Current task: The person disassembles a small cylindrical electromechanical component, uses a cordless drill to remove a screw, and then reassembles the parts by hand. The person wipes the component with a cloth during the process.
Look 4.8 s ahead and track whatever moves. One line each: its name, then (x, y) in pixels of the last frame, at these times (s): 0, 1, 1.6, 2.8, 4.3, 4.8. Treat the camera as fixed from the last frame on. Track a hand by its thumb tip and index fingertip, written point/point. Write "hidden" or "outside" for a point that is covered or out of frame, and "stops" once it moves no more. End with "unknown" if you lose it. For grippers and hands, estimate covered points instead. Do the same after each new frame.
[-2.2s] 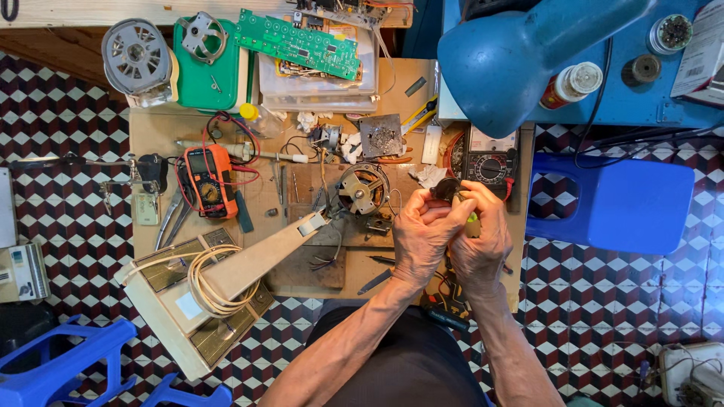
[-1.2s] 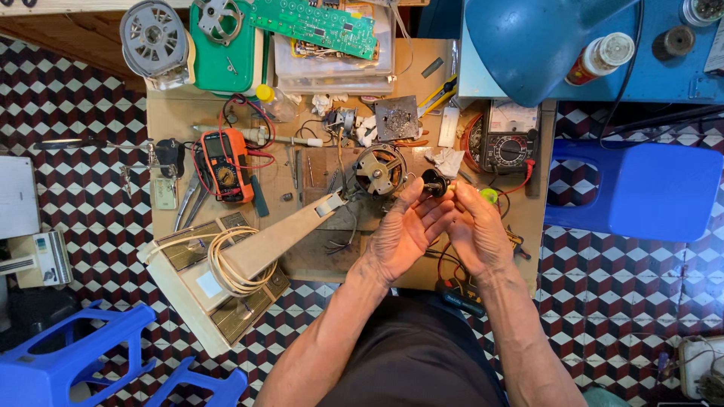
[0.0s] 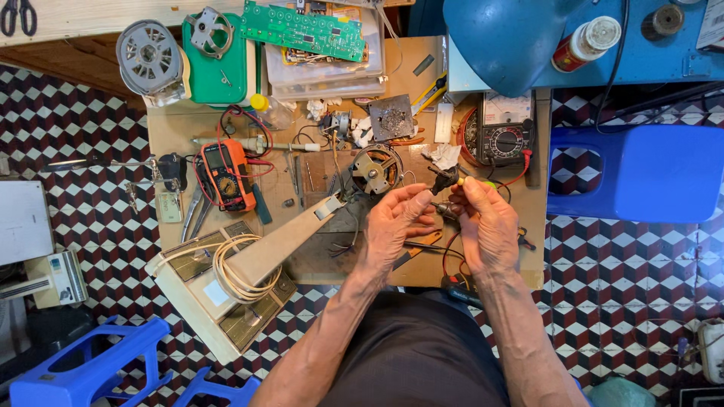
black gearbox cover with shaft: (446, 179) (446, 181) (448, 183) (445, 194) (560, 261) (545, 249)
left hand: (423, 199)/(423, 190) (428, 187)/(433, 180) (435, 193)/(437, 177) (415, 197)/(430, 192) (432, 154)/(436, 144) (439, 206)/(427, 202)
right hand: (474, 185)/(465, 183) (469, 190)/(464, 184) (475, 189)/(464, 191) (468, 201)/(464, 198) (573, 282)/(559, 278) (561, 262)/(547, 256)

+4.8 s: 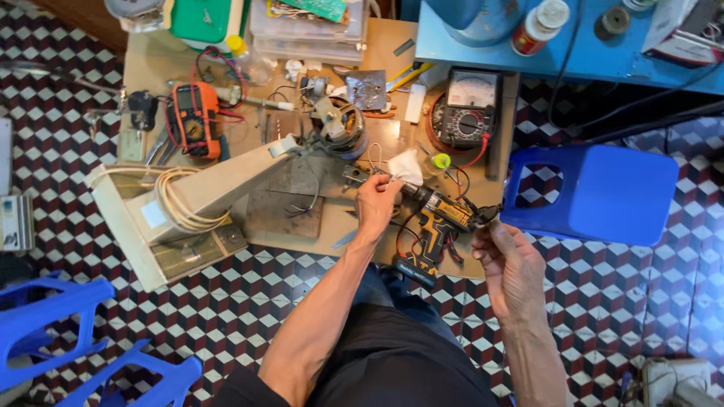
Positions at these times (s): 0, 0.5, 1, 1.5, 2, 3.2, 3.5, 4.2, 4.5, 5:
black gearbox cover with shaft: (486, 216) (447, 217) (428, 208) (434, 211) (448, 178) (458, 133) (459, 132) (454, 132) stops
small metal gearbox housing: (355, 177) (355, 177) (355, 175) (352, 178) (393, 172) (417, 135) stops
left hand: (401, 180)/(391, 177) (382, 184)/(367, 167) (370, 184)/(338, 171) (362, 179)/(339, 166) (402, 193)/(375, 157) (424, 157)/(401, 117) (422, 156)/(398, 115) (418, 159)/(398, 118) stops
right hand: (500, 227)/(489, 224) (465, 222)/(463, 213) (441, 215)/(441, 205) (448, 219)/(445, 212) (464, 183)/(462, 178) (473, 139)/(470, 138) stops

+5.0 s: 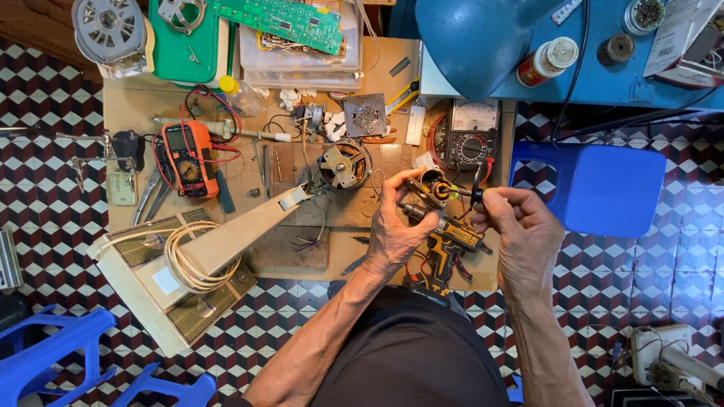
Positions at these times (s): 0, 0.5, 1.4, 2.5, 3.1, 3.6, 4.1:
black gearbox cover with shaft: (475, 192) (454, 196) (463, 193) (464, 194) (459, 194) (462, 194) (454, 193)
right hand: (493, 196)/(490, 193) (467, 207)/(472, 201) (480, 202)/(480, 199) (481, 202)/(482, 201) (475, 202)/(477, 200) (478, 200)/(481, 197) (470, 200)/(471, 199)

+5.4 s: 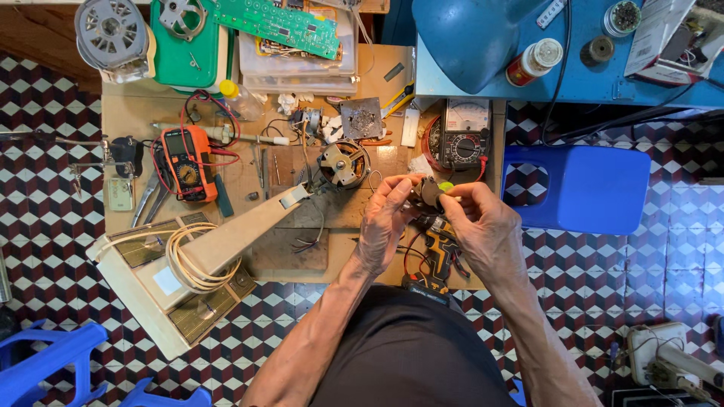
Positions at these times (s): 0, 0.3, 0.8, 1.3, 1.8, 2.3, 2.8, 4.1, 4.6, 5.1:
black gearbox cover with shaft: (430, 191) (422, 192) (420, 193) (421, 197) (422, 199) (412, 203) (409, 219) (341, 244) (337, 238) (385, 233)
small metal gearbox housing: (420, 196) (414, 197) (414, 198) (415, 200) (417, 202) (408, 208) (405, 222) (338, 249) (333, 243) (381, 235)
left hand: (403, 186)/(415, 179) (395, 184)/(407, 178) (397, 190)/(408, 177) (398, 193)/(413, 177) (401, 199)/(414, 185) (397, 209)/(404, 193) (394, 224)/(397, 213) (333, 249)/(335, 240) (331, 242)/(331, 233) (391, 241)/(383, 219)
right hand: (445, 201)/(450, 196) (440, 210)/(448, 189) (435, 207)/(444, 189) (437, 209)/(441, 197) (438, 209)/(441, 199) (427, 211)/(430, 200) (436, 217)/(428, 211) (378, 208)/(380, 200) (368, 198)/(370, 188) (404, 235)/(403, 229)

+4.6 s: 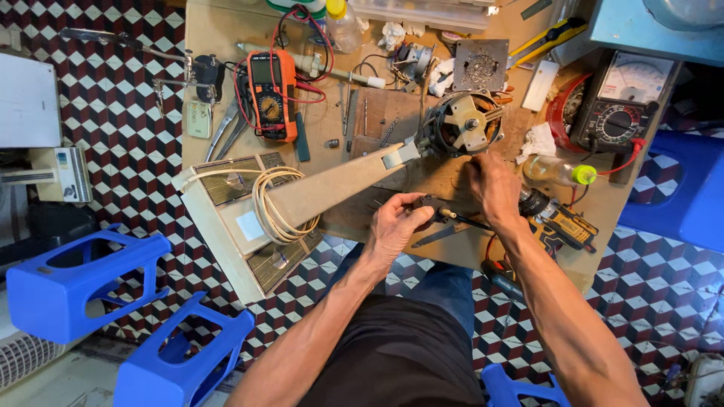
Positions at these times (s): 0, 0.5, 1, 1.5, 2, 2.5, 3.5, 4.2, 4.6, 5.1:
black gearbox cover with shaft: (432, 206) (517, 215) (575, 227) (560, 211) (517, 206) (506, 213) (485, 201) (480, 193) (474, 193) (455, 196)
small metal gearbox housing: (428, 210) (510, 216) (567, 229) (554, 213) (513, 209) (502, 215) (480, 204) (475, 196) (469, 196) (451, 200)
left hand: (428, 210)/(423, 198) (520, 225)/(509, 195) (583, 242)/(566, 201) (574, 227)/(553, 195) (533, 219)/(516, 196) (522, 224)/(507, 201) (497, 211)/(480, 196) (491, 203)/(472, 187) (483, 203)/(467, 189) (453, 194)/(449, 191)
right hand: (468, 164)/(473, 152) (551, 223)/(545, 214) (608, 238)/(601, 228) (601, 214)/(589, 211) (552, 204)/(552, 211) (543, 207)/(543, 215) (512, 201)/(516, 194) (507, 191)/(511, 188) (499, 193)/(501, 189) (484, 174)/(490, 170)

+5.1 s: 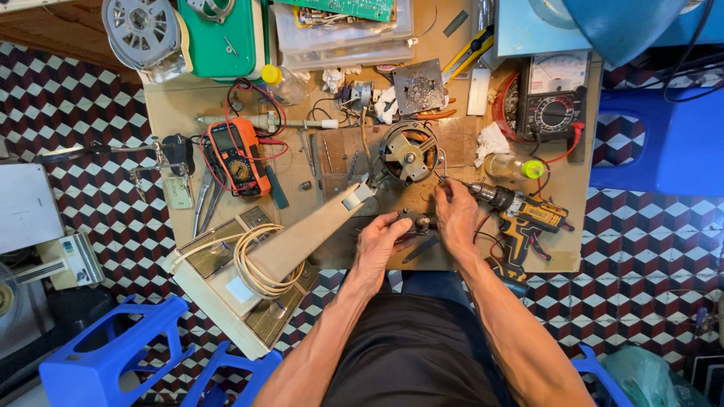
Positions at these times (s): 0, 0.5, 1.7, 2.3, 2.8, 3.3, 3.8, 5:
black gearbox cover with shaft: (409, 219) (418, 205) (463, 202) (462, 198) (462, 201) (463, 204) (409, 207) (433, 215)
small metal gearbox housing: (407, 224) (418, 211) (454, 205) (455, 200) (455, 203) (457, 206) (407, 213) (428, 219)
crumpled white cloth: (492, 142) (492, 142) (492, 142) (492, 142) (492, 142) (492, 142) (492, 142) (498, 191)
left hand: (405, 220)/(406, 214) (410, 208)/(414, 202) (447, 200)/(441, 188) (449, 200)/(443, 187) (451, 201)/(446, 190) (452, 204)/(447, 193) (400, 211)/(402, 202) (421, 220)/(422, 198)
right hand: (438, 187)/(444, 181) (448, 182)/(450, 181) (476, 217)/(482, 203) (477, 216)/(483, 205) (480, 221)/(483, 206) (482, 220)/(487, 215) (469, 175)/(459, 167) (514, 222)/(503, 202)

